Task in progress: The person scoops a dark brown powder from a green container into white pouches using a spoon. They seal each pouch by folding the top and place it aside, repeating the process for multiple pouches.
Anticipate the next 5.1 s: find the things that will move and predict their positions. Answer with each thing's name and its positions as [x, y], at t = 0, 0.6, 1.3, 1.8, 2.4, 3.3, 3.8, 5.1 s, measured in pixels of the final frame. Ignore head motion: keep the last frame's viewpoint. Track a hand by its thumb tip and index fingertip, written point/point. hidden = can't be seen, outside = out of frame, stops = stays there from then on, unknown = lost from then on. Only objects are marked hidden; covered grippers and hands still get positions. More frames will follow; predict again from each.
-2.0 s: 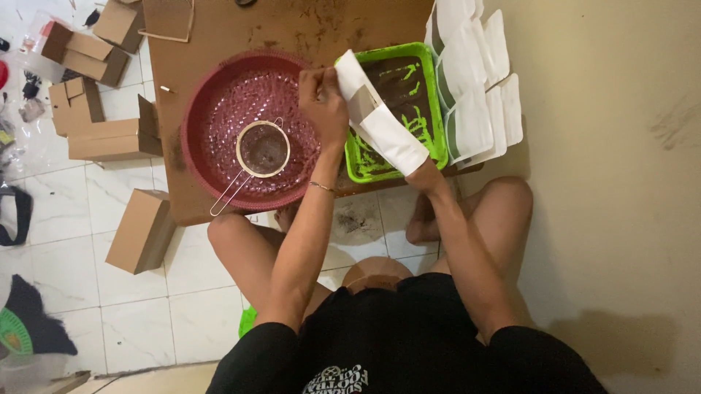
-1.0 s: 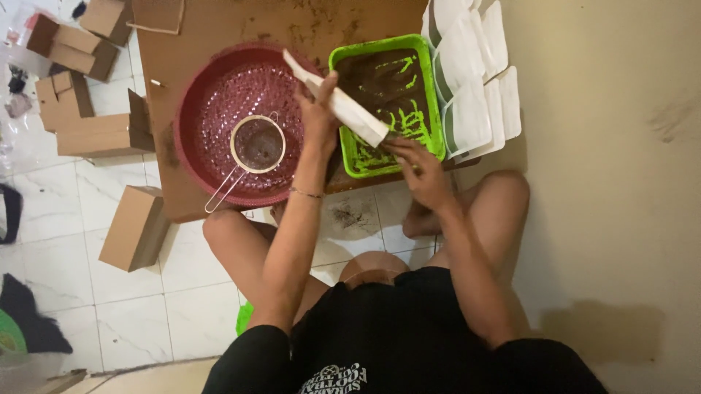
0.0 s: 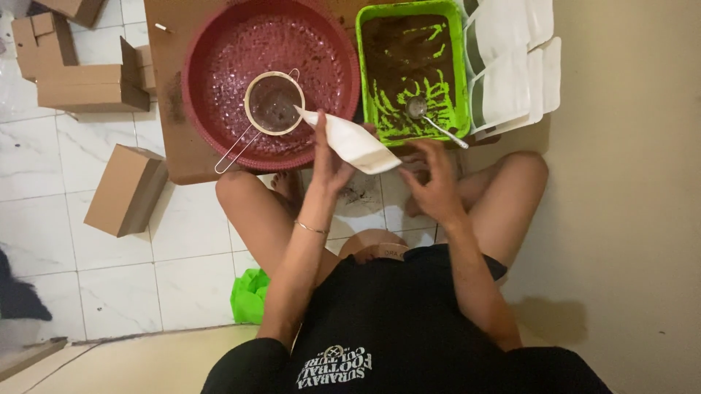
white paper pouch: [353, 143] [395, 156] [392, 190] [380, 209] [360, 185] [335, 163] stops
metal spoon: [436, 124] [436, 124] [436, 124] [436, 124] [436, 124] [433, 119] [406, 25] [418, 61]
left hand: [317, 112]/[360, 121] [349, 163]/[348, 155] [397, 216]/[405, 168] [367, 256]/[396, 197] [374, 215]/[367, 159] [341, 150]/[355, 151] stops
right hand: [401, 167]/[410, 142] [423, 166]/[429, 168] [423, 174]/[426, 170] [411, 198]/[414, 194] [454, 169]/[468, 161] [448, 130]/[443, 143] [415, 36]/[411, 29] [426, 71]/[420, 66]

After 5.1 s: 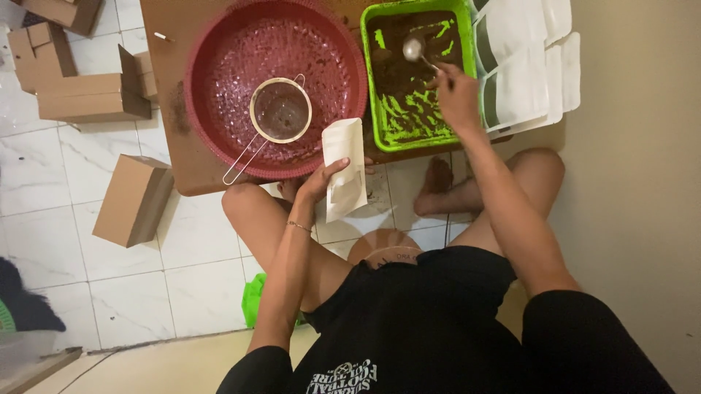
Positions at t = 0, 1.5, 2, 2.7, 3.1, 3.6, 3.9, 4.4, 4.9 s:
white paper pouch: [344, 169] [348, 168] [349, 163] [378, 78] [396, 69] [405, 73] [415, 63] [404, 66] [375, 57]
metal spoon: [428, 62] [398, 50] [402, 49] [493, 45] [507, 61] [501, 68] [494, 63] [489, 66] [531, 22]
left hand: [355, 157]/[365, 156] [351, 159]/[372, 159] [355, 160]/[371, 156] [384, 105]/[372, 62] [401, 97]/[387, 51] [416, 107]/[403, 44] [423, 100]/[403, 32] [419, 98]/[386, 37] [403, 84]/[357, 35]
right hand: [436, 73]/[430, 67] [408, 55]/[404, 49] [421, 61]/[414, 56] [500, 62]/[484, 58] [510, 75]/[493, 73] [495, 82]/[480, 75] [496, 95]/[478, 77] [497, 101]/[479, 86] [521, 78]/[515, 59]

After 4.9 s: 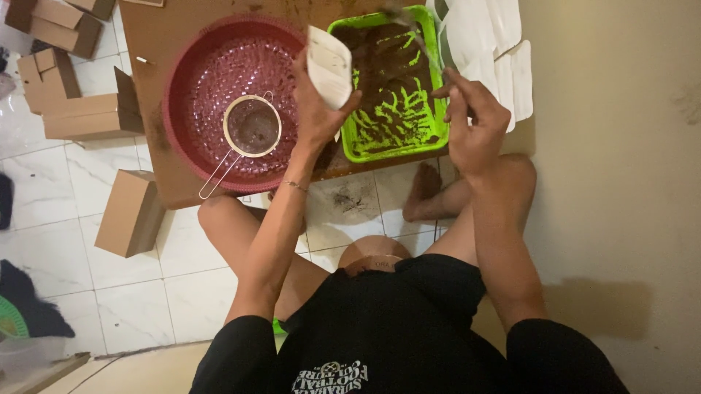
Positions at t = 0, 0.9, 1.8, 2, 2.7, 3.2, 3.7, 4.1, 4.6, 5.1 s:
white paper pouch: [330, 71] [307, 136] [318, 145] [317, 145] [328, 149] [324, 152] [318, 149] [316, 150] [316, 137] [341, 98]
metal spoon: [422, 43] [370, 50] [378, 56] [398, 46] [400, 58] [375, 83] [365, 105] [363, 108] [377, 102] [408, 86]
left hand: [361, 96]/[309, 51] [335, 156]/[304, 117] [344, 172]/[313, 123] [341, 167]/[311, 121] [350, 175]/[321, 127] [349, 182]/[321, 133] [348, 168]/[320, 137] [345, 162]/[320, 135] [343, 160]/[311, 127] [349, 125]/[327, 83]
right hand: [455, 90]/[447, 72] [371, 64]/[368, 54] [397, 80]/[390, 69] [403, 61]/[400, 49] [414, 76]/[406, 68] [384, 111]/[380, 100] [372, 125]/[368, 113] [370, 128]/[366, 119] [395, 115]/[389, 107] [439, 100]/[426, 90]

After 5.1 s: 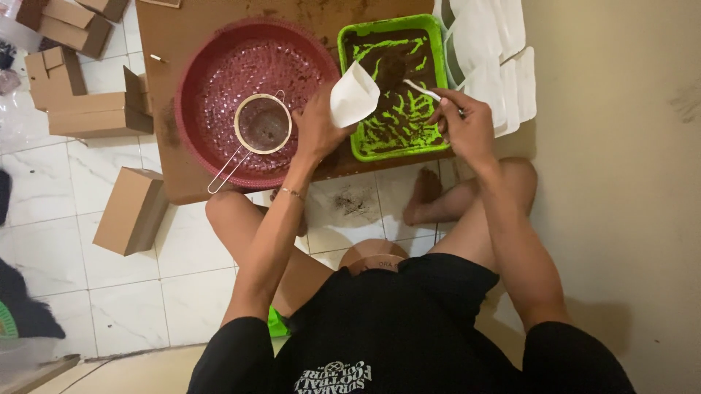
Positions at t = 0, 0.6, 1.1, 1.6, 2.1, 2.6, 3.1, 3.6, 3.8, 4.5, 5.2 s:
white paper pouch: [352, 97] [363, 98] [363, 93] [348, 96] [311, 114] [313, 139] [326, 141] [321, 137] [319, 137] [323, 138] [362, 94]
metal spoon: [416, 86] [410, 93] [396, 95] [399, 77] [420, 85] [373, 81] [408, 82] [382, 111] [370, 118] [374, 119] [421, 76]
left hand: [358, 123]/[338, 83] [369, 127]/[351, 77] [381, 123]/[343, 69] [369, 123]/[329, 74] [349, 141]/[297, 96] [344, 162]/[309, 118] [352, 167]/[322, 122] [346, 158]/[320, 123] [344, 158]/[318, 128] [348, 160]/[322, 129] [373, 129]/[346, 81]
right hand: [446, 101]/[434, 91] [440, 107]/[424, 98] [446, 118]/[421, 103] [445, 110]/[431, 94] [430, 99]/[427, 93] [390, 100]/[382, 94] [423, 99]/[420, 91] [386, 131]/[384, 125] [372, 140]/[371, 131] [385, 133]/[383, 127] [450, 92]/[442, 87]

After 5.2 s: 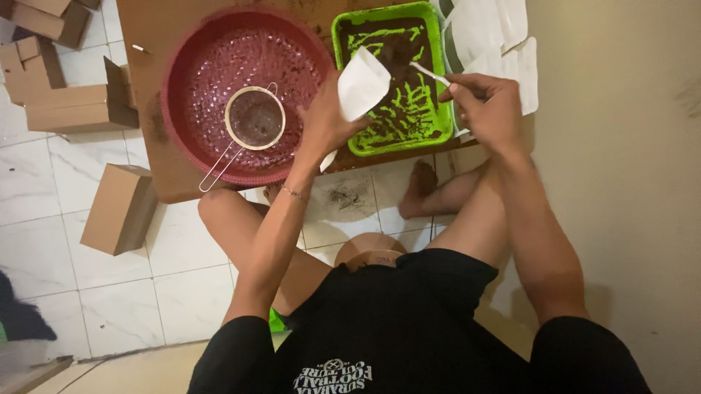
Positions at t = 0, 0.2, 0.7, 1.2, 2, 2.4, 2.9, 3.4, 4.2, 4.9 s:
white paper pouch: [359, 88] [367, 82] [373, 85] [375, 88] [310, 96] [321, 122] [331, 129] [330, 129] [330, 130] [336, 139]
metal spoon: [422, 69] [423, 72] [421, 85] [408, 97] [435, 66] [440, 36] [396, 42] [372, 58] [368, 64] [387, 58]
left hand: [372, 124]/[343, 73] [373, 116]/[350, 68] [385, 123]/[352, 62] [390, 119]/[356, 57] [345, 113]/[291, 79] [352, 142]/[308, 104] [356, 151]/[318, 110] [354, 154]/[319, 110] [354, 153]/[320, 114] [361, 165]/[329, 119]
right hand: [452, 85]/[443, 80] [456, 86]/[446, 80] [446, 98]/[439, 91] [452, 113]/[437, 104] [455, 85]/[448, 72] [442, 55]/[435, 64] [387, 68]/[385, 74] [388, 84]/[382, 78] [385, 81]/[379, 78] [400, 81]/[395, 72]

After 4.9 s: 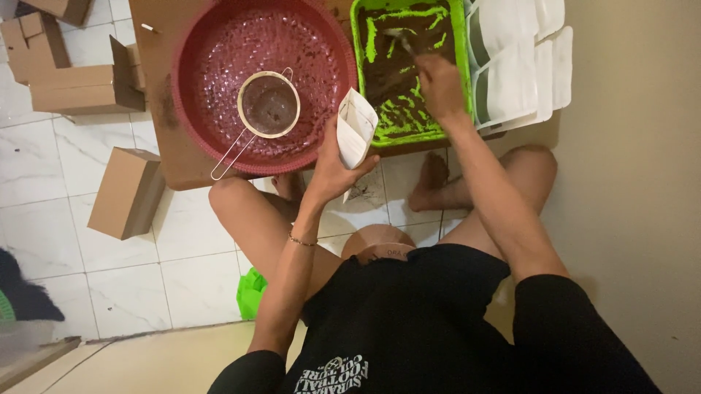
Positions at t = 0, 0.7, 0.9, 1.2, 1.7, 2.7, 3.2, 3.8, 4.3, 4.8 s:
white paper pouch: [355, 131] [351, 143] [351, 144] [348, 146] [349, 145] [377, 108] [376, 116] [359, 127] [355, 144] [354, 146]
metal spoon: [406, 46] [428, 88] [411, 95] [386, 111] [388, 114] [438, 98] [416, 118] [430, 94] [447, 32] [397, 93]
left hand: [380, 159]/[348, 110] [376, 161]/[346, 133] [377, 163]/[347, 136] [373, 163]/[344, 137] [374, 165]/[346, 135] [382, 138]/[362, 88] [393, 148]/[363, 95] [382, 150]/[348, 105] [376, 168]/[348, 123] [376, 173]/[348, 128]
right hand: [419, 70]/[414, 61] [437, 104]/[435, 96] [415, 116]/[411, 107] [393, 127]/[390, 117] [400, 124]/[400, 118] [470, 117]/[459, 104] [452, 142]/[429, 133] [467, 125]/[447, 116] [457, 78]/[450, 38] [428, 118]/[404, 103]

